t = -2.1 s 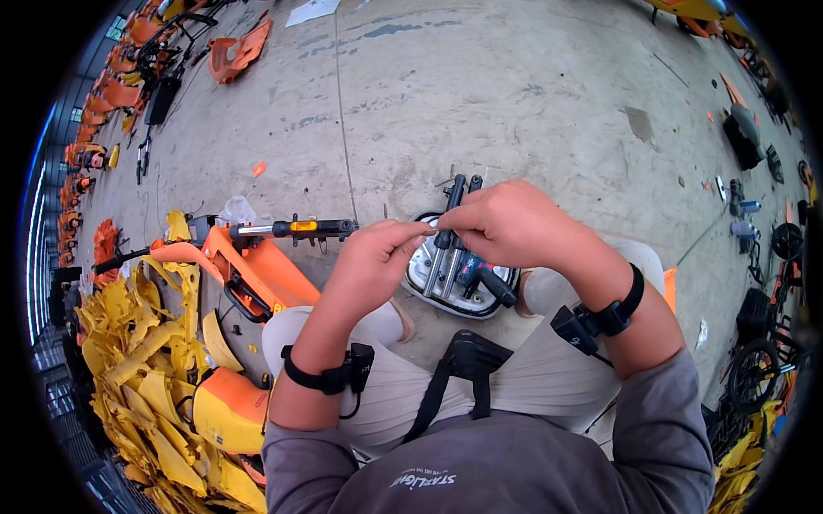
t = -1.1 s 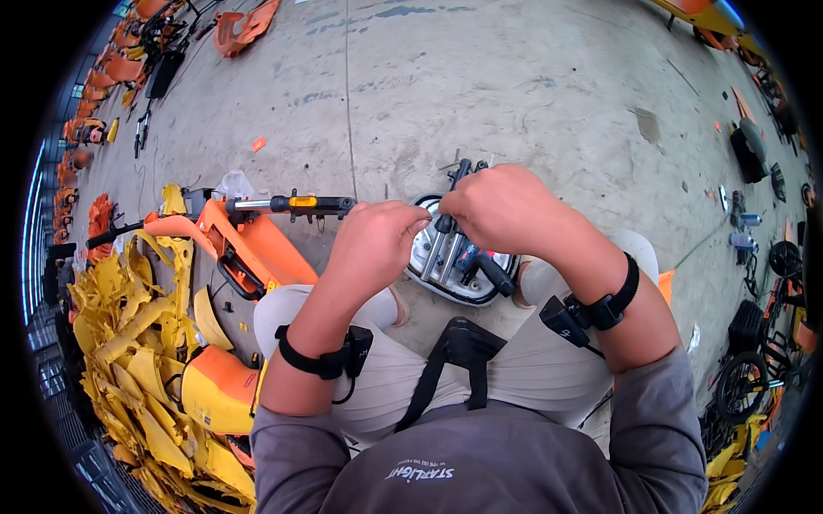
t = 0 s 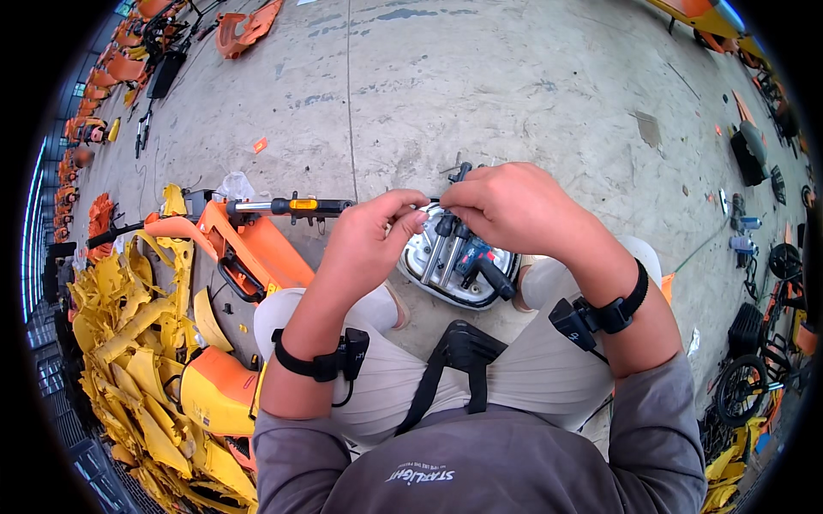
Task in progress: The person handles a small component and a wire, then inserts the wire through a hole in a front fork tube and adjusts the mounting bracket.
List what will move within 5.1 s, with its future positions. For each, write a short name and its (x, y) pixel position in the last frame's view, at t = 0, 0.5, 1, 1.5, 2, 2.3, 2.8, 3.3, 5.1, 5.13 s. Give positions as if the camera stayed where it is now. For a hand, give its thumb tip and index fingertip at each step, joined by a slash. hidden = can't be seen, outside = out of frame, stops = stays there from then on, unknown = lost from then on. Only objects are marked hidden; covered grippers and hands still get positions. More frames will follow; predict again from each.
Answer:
small thin wire component: (432, 204) (433, 203) (431, 208) (435, 202) (442, 197) (446, 219) (451, 245) stops
left hand: (423, 217)/(423, 205) (423, 215)/(420, 208) (426, 219)/(428, 217) (423, 215)/(429, 214) (448, 235)/(429, 203) (452, 267)/(428, 203) (449, 254)/(428, 200) stops
right hand: (467, 212)/(457, 207) (463, 203)/(455, 196) (459, 208)/(453, 205) (456, 189)/(450, 184) (451, 192)/(447, 195) (457, 216)/(452, 215) (468, 243)/(459, 241) (467, 246)/(466, 241) stops

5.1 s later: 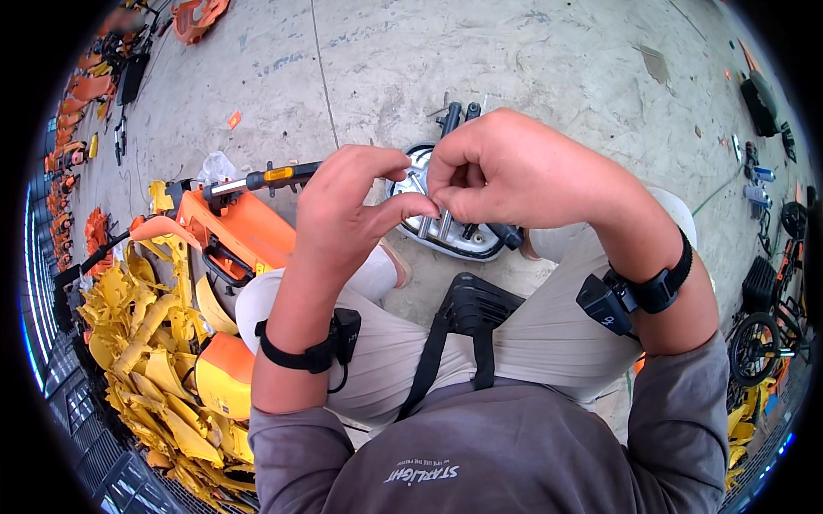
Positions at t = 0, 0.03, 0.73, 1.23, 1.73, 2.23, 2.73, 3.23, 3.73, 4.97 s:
left hand: (435, 210)/(405, 167) (435, 211)/(404, 167) (438, 228)/(408, 174) (439, 220)/(406, 169) (442, 226)/(411, 174) (441, 219)/(409, 171) (440, 220)/(410, 172) (442, 226)/(410, 175) (438, 219)/(407, 173) (438, 216)/(409, 172)
right hand: (449, 207)/(451, 197) (448, 208)/(451, 197) (459, 199)/(453, 192) (457, 211)/(449, 204) (458, 206)/(453, 199) (460, 209)/(453, 200) (458, 213)/(455, 205) (459, 215)/(460, 204) (467, 215)/(460, 205) (462, 210)/(454, 200)

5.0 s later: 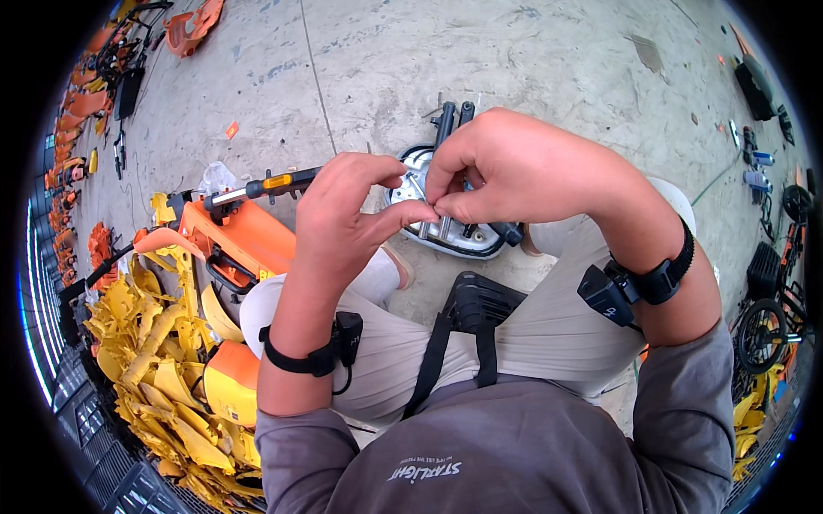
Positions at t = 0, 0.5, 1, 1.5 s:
small thin wire component: (432, 208) (428, 210) (437, 189) (427, 171)
left hand: (431, 216)/(400, 174) (432, 219)/(399, 175) (441, 248)/(400, 178) (432, 206)/(409, 160)
right hand: (454, 208)/(446, 199) (438, 209)/(452, 187) (444, 194)/(454, 185) (443, 175)/(443, 168)

